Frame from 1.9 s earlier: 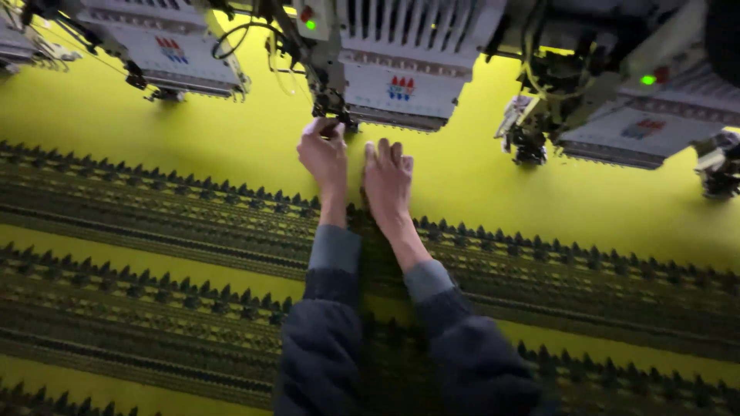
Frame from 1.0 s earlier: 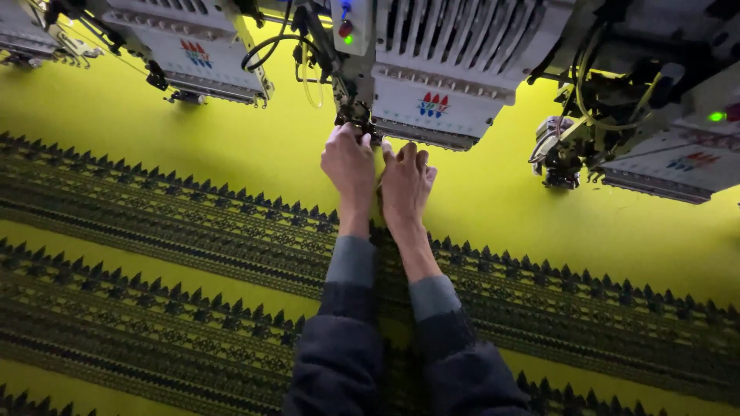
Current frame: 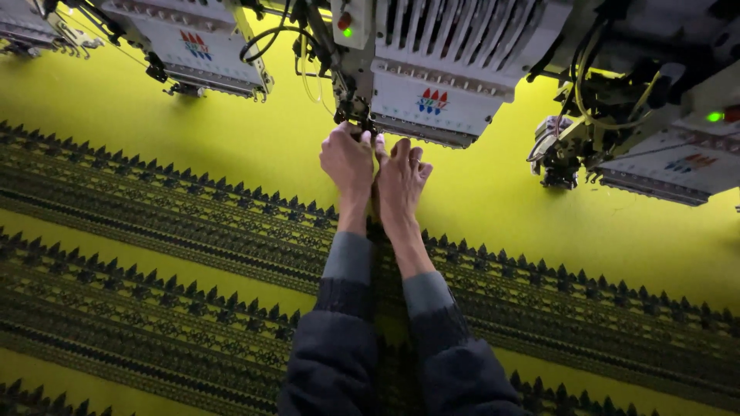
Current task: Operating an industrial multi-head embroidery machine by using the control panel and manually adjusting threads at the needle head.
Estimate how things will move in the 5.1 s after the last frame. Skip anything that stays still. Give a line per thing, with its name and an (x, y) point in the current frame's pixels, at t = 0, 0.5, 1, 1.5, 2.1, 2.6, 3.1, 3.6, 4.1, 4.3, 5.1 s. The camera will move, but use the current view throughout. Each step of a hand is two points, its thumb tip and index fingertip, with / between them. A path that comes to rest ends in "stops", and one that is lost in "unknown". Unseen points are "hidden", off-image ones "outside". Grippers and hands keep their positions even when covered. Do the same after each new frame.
left hand: (367, 135)/(362, 131) (370, 136)/(364, 133) (371, 135)/(364, 133) (362, 203)/(373, 178) outside/(223, 383) outside unknown
right hand: (385, 163)/(378, 143) (384, 159)/(378, 141) (393, 160)/(379, 149) (380, 220)/(368, 184) outside/(229, 392) outside outside unknown

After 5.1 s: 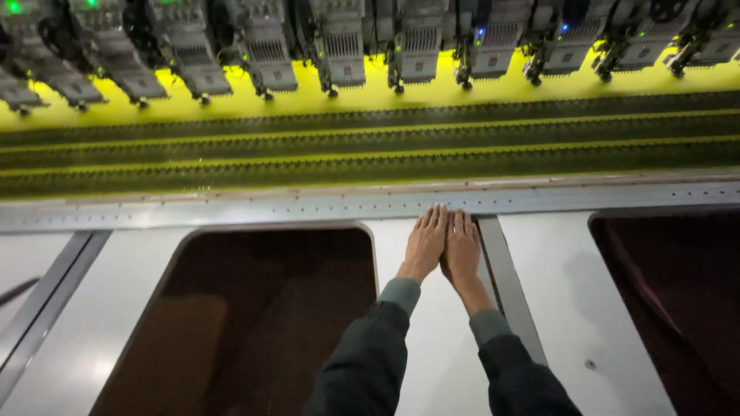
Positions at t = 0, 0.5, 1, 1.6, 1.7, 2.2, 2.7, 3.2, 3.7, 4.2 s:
left hand: (441, 233)/(445, 207) (439, 244)/(447, 214) (443, 233)/(454, 207) (430, 222)/(437, 204) (426, 215)/(434, 197) (439, 152)/(436, 141) (442, 136)/(438, 128) (439, 127)/(438, 123) stops
right hand: (447, 238)/(449, 212) (448, 243)/(450, 223) (455, 233)/(458, 213) (438, 235)/(441, 215) (434, 230)/(436, 208) (442, 153)/(445, 141) (443, 136)/(444, 127) (447, 132)/(442, 122) stops

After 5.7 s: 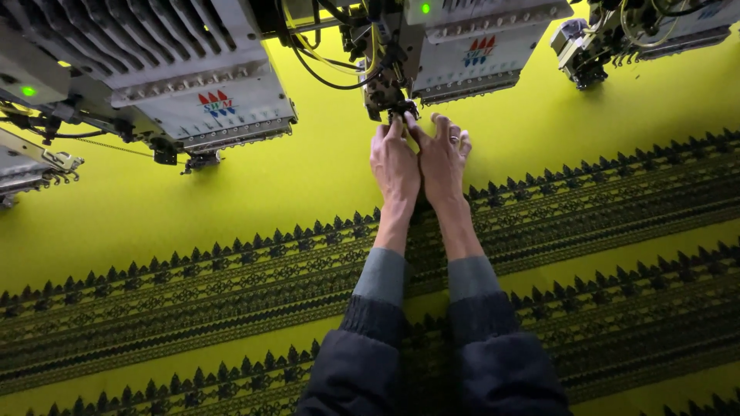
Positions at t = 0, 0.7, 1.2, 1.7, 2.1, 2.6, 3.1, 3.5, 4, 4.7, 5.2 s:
left hand: (404, 133)/(407, 132) (397, 142)/(402, 123) (406, 140)/(407, 128) (414, 139)/(407, 125) (410, 149)/(416, 143) (399, 171)/(409, 133) (427, 160)/(420, 129) (417, 149)/(401, 131) (398, 133)/(396, 120) (377, 130)/(378, 108) (378, 129)/(385, 113)
right hand: (425, 142)/(405, 118) (422, 145)/(408, 117) (431, 146)/(416, 113) (424, 151)/(416, 132) (427, 150)/(414, 124) (419, 139)/(450, 116) (430, 139)/(451, 111) (415, 145)/(428, 115) (411, 151)/(403, 117) (398, 140)/(401, 108) (413, 161)/(389, 111)

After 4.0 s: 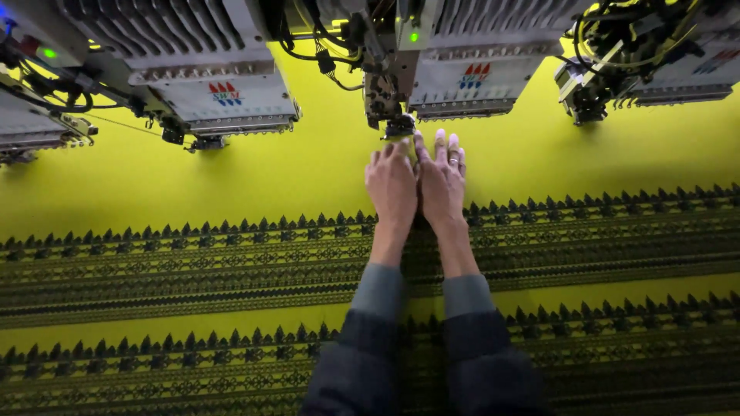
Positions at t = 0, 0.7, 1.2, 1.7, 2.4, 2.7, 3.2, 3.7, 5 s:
left hand: (411, 153)/(410, 140) (391, 146)/(395, 126) (393, 146)/(402, 132) (397, 149)/(404, 146) (399, 149)/(404, 143) (401, 139)/(403, 133) (398, 144)/(405, 131) (397, 152)/(403, 132) (399, 151)/(405, 132)
right hand: (420, 171)/(418, 138) (410, 159)/(416, 130) (421, 180)/(405, 131) (414, 178)/(408, 129) (410, 171)/(407, 132) (411, 170)/(407, 133) (408, 171)/(408, 134) (408, 170)/(407, 131) (414, 177)/(410, 134)

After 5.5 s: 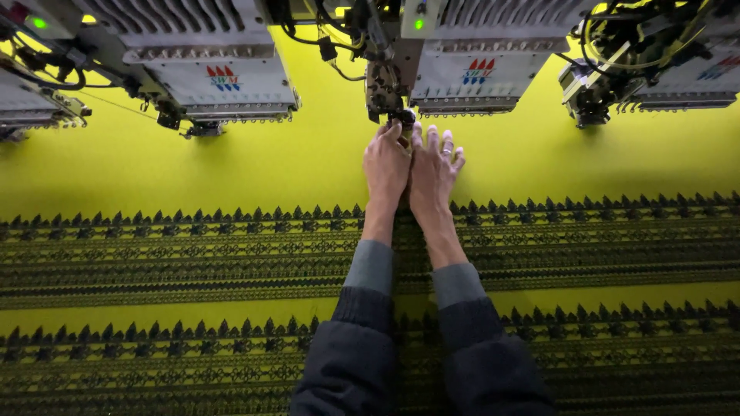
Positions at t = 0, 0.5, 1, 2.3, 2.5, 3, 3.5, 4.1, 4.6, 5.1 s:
left hand: (397, 145)/(404, 126) (398, 134)/(401, 119) (387, 168)/(399, 135) (347, 180)/(337, 147) (352, 166)/(340, 139) (324, 151)/(328, 118) (320, 150)/(328, 117) (315, 149)/(325, 111) (320, 150)/(329, 114) (323, 150)/(330, 118)
right hand: (427, 165)/(416, 127) (410, 140)/(406, 136) (407, 146)/(402, 131) (351, 172)/(366, 139) (354, 166)/(363, 134) (344, 157)/(338, 123) (345, 157)/(332, 121) (348, 169)/(335, 120) (348, 162)/(336, 118) (351, 168)/(338, 118)

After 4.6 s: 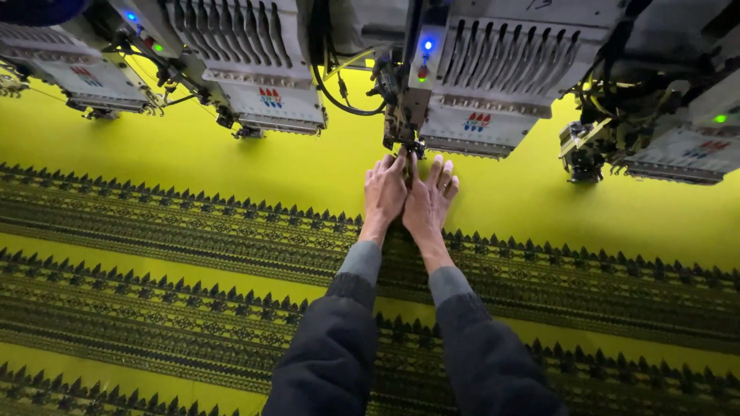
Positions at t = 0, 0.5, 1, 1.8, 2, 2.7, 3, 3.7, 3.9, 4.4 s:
left hand: (395, 175)/(408, 148) (398, 176)/(409, 151) (395, 175)/(406, 148) (395, 175)/(408, 151) (406, 180)/(405, 151) (413, 183)/(405, 150) (404, 175)/(408, 152) (376, 192)/(380, 169) (348, 189)/(349, 164) (261, 177)/(262, 154)
right hand: (415, 189)/(414, 152) (417, 194)/(415, 152) (411, 197)/(411, 152) (411, 185)/(414, 154) (416, 183)/(422, 154) (417, 183)/(422, 170) (414, 180)/(414, 162) (384, 180)/(402, 161) (380, 182)/(395, 162) (262, 189)/(273, 161)

